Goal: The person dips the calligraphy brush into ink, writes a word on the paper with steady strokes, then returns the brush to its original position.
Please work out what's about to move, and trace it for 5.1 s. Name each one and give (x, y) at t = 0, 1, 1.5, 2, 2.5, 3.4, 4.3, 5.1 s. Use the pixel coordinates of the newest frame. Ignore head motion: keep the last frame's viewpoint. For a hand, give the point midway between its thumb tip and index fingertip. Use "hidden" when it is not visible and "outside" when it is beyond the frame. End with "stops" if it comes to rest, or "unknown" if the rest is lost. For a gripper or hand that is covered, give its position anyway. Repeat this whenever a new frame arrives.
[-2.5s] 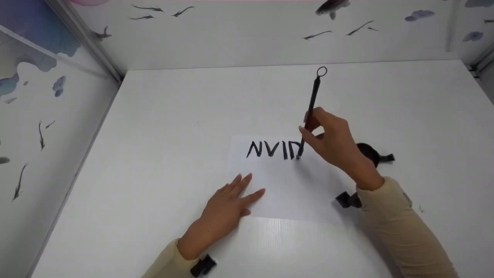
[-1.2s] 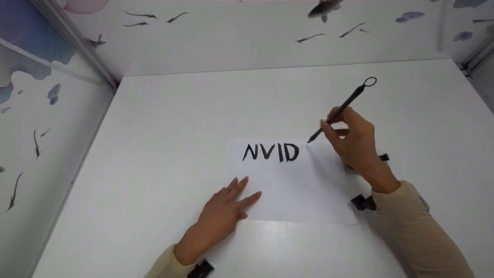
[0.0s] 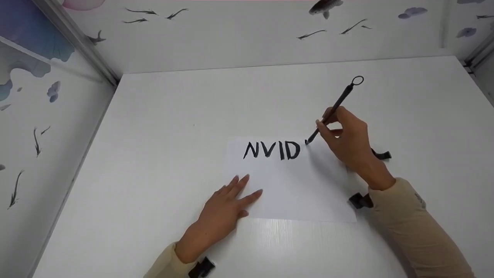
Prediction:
black calligraphy brush: (330, 114) (330, 115) (327, 117) (346, 107) (355, 109) (345, 113) (336, 119) (349, 111)
right hand: (324, 122) (323, 125) (321, 127) (337, 118) (345, 118) (338, 122) (331, 129) (341, 119)

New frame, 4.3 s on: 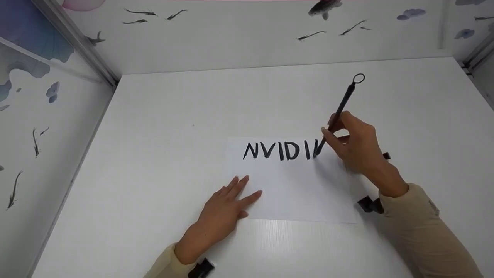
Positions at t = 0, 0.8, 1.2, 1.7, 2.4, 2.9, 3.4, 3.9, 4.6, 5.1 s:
black calligraphy brush: (336, 120) (349, 112) (347, 113) (346, 113) (354, 109) (353, 108) (351, 108) (352, 107) (354, 107) (370, 100)
right hand: (330, 130) (340, 120) (340, 121) (339, 123) (345, 120) (342, 119) (342, 118) (344, 117) (347, 116) (359, 109)

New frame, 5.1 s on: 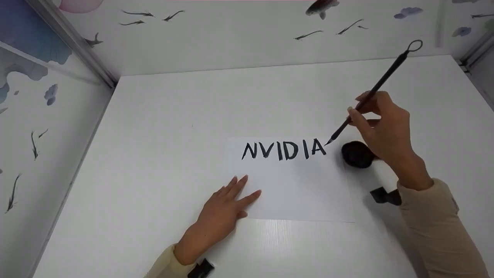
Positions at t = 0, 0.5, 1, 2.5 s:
black calligraphy brush: (367, 99) (406, 88) (394, 112) (374, 141)
right hand: (357, 108) (394, 96) (394, 99) (369, 127)

